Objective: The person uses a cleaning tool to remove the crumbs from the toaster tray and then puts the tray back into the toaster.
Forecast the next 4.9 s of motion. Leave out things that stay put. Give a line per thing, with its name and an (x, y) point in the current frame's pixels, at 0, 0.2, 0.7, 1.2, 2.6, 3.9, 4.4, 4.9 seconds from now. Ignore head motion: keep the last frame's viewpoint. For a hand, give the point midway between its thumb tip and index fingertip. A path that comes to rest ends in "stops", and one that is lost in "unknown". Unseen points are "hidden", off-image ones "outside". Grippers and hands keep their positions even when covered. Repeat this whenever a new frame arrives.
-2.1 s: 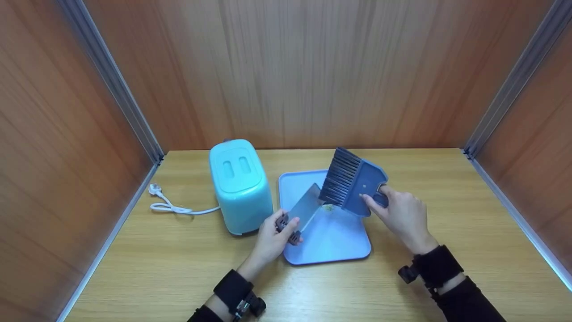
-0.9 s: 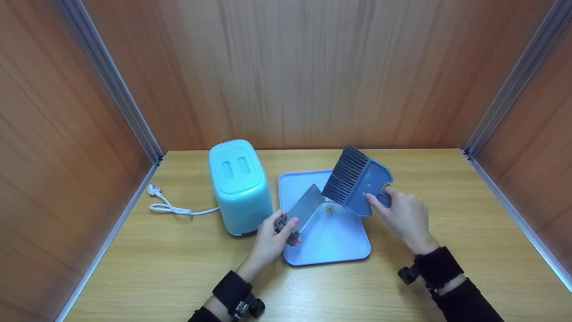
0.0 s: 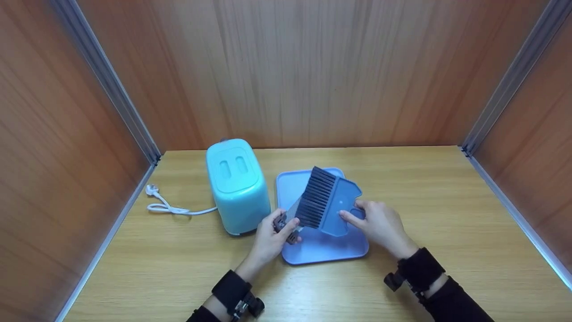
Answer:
metal toaster crumb tray: (292, 214) (299, 209) stops
blue hand brush with dark bristles: (332, 203) (340, 199) (354, 175) (351, 191) (348, 198) (343, 218) (353, 182) (358, 181)
right hand: (348, 216) (355, 214) (367, 196) (362, 201) (366, 212) (360, 224) (366, 200) (371, 195)

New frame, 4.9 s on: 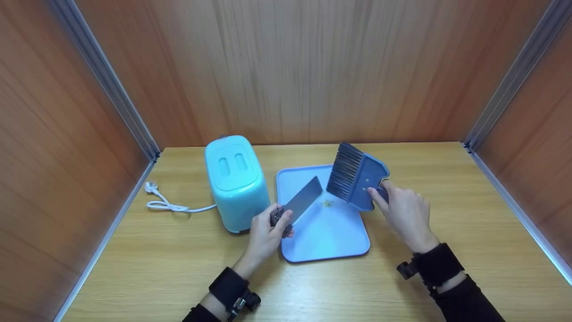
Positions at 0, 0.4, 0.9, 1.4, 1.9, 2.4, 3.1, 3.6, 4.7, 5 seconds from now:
blue hand brush with dark bristles: (359, 178) (354, 181) (352, 190) (349, 200) (346, 215) (344, 227) (348, 214) (344, 217) (342, 219) (346, 215)
right hand: (372, 192) (367, 194) (366, 200) (369, 212) (365, 221) (361, 228) (364, 220) (360, 223) (363, 223) (366, 221)

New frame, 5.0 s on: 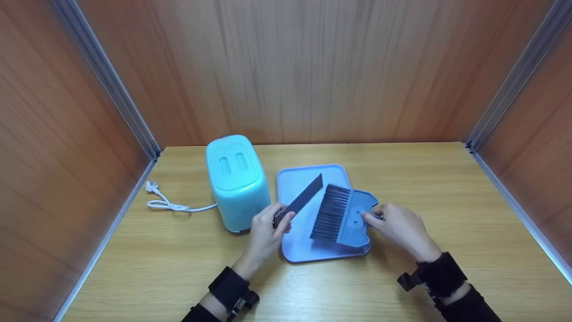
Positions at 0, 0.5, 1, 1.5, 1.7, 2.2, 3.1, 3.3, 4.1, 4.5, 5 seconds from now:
blue hand brush with dark bristles: (347, 216) (345, 215) (343, 217) (334, 220) (324, 230) (346, 213) (352, 212) (345, 217) (339, 225) (326, 244) (343, 222)
right hand: (367, 221) (364, 220) (363, 221) (354, 224) (347, 229) (363, 218) (369, 218) (364, 220) (359, 226) (348, 236) (360, 222)

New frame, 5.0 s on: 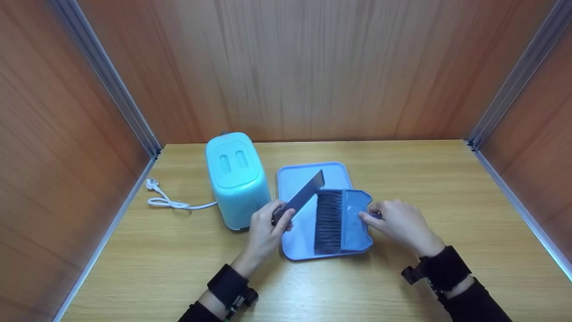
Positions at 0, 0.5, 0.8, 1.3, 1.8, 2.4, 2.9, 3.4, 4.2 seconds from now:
blue hand brush with dark bristles: (344, 220) (343, 217) (329, 232) (345, 215) (354, 206) (348, 217) (349, 216) (346, 218) (362, 205)
right hand: (361, 220) (362, 221) (352, 230) (361, 218) (372, 215) (367, 222) (368, 221) (366, 222) (381, 213)

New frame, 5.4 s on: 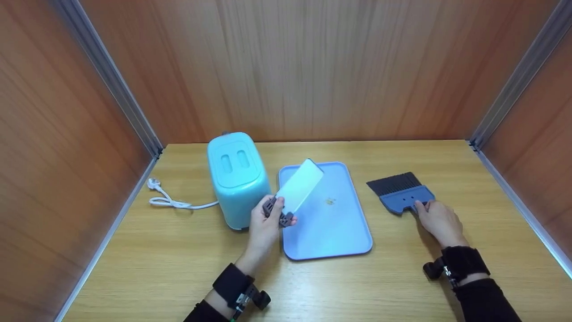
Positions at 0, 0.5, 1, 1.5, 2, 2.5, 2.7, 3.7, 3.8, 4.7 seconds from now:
metal toaster crumb tray: (296, 191) (294, 190) (292, 189) (292, 183) (307, 179) (317, 181) (316, 182) (312, 195) (310, 199) (281, 254)
left hand: (279, 200) (277, 200) (276, 199) (276, 192) (292, 189) (311, 196) (312, 197) (278, 197) (274, 194) (252, 184)
right hand: (417, 211) (416, 215) (414, 215) (385, 192) (328, 192) (311, 192) (311, 195) (310, 208) (311, 212) (281, 263)

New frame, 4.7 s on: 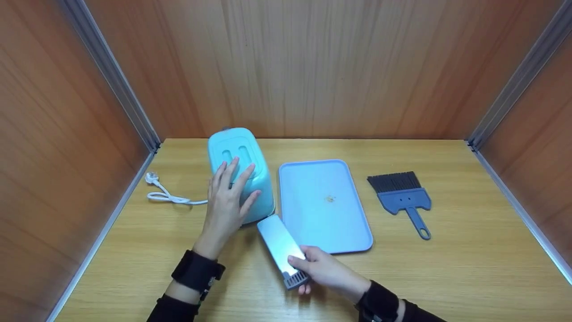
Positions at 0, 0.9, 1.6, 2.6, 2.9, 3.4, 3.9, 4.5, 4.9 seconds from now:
metal toaster crumb tray: (282, 250) (261, 248) (257, 240) (257, 239) (257, 236) (256, 238) (255, 232) (253, 229) (256, 225)
right hand: (282, 260) (258, 259) (250, 244) (253, 238) (248, 250) (249, 250) (255, 238) (251, 229) (253, 239)

